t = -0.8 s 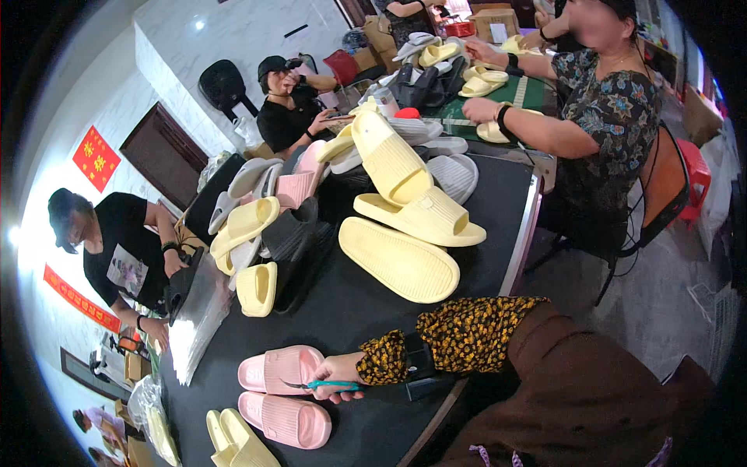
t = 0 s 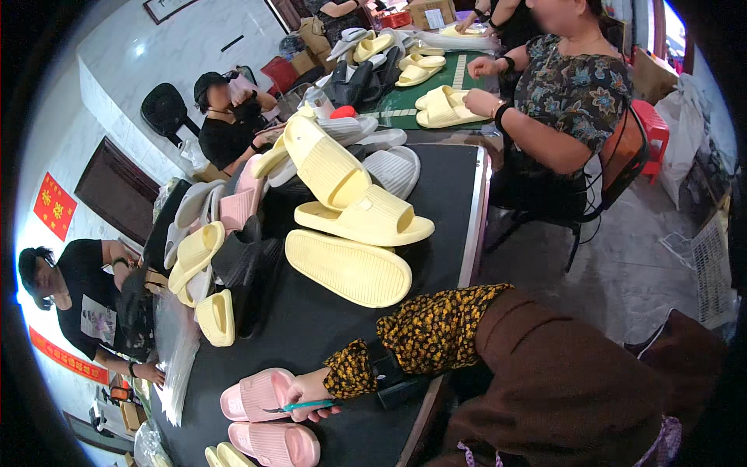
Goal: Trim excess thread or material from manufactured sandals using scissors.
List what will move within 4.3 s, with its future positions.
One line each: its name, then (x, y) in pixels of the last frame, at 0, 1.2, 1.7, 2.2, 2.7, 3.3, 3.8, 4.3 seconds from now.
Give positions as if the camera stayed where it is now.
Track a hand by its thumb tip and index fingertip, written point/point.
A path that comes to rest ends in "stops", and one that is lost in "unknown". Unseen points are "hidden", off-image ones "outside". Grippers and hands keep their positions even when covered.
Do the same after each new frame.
teal-handled scissors: (300, 406) (309, 402) (307, 395) (303, 389) (299, 384) (289, 378) (281, 373) (286, 383)
pink slide sandal: (259, 395) (259, 395) (259, 395) (259, 395) (259, 395) (261, 398) (197, 411) (186, 404)
pink slide sandal: (274, 444) (274, 444) (274, 444) (274, 444) (274, 444) (282, 444) (236, 411) (231, 410)
left hand: outside outside outside outside (256, 430)/(248, 420) (256, 413)/(255, 411) (213, 417)/(206, 404) (212, 421)/(188, 404)
right hand: (297, 421)/(300, 418) (311, 416)/(309, 412) (312, 410)/(306, 406) unknown

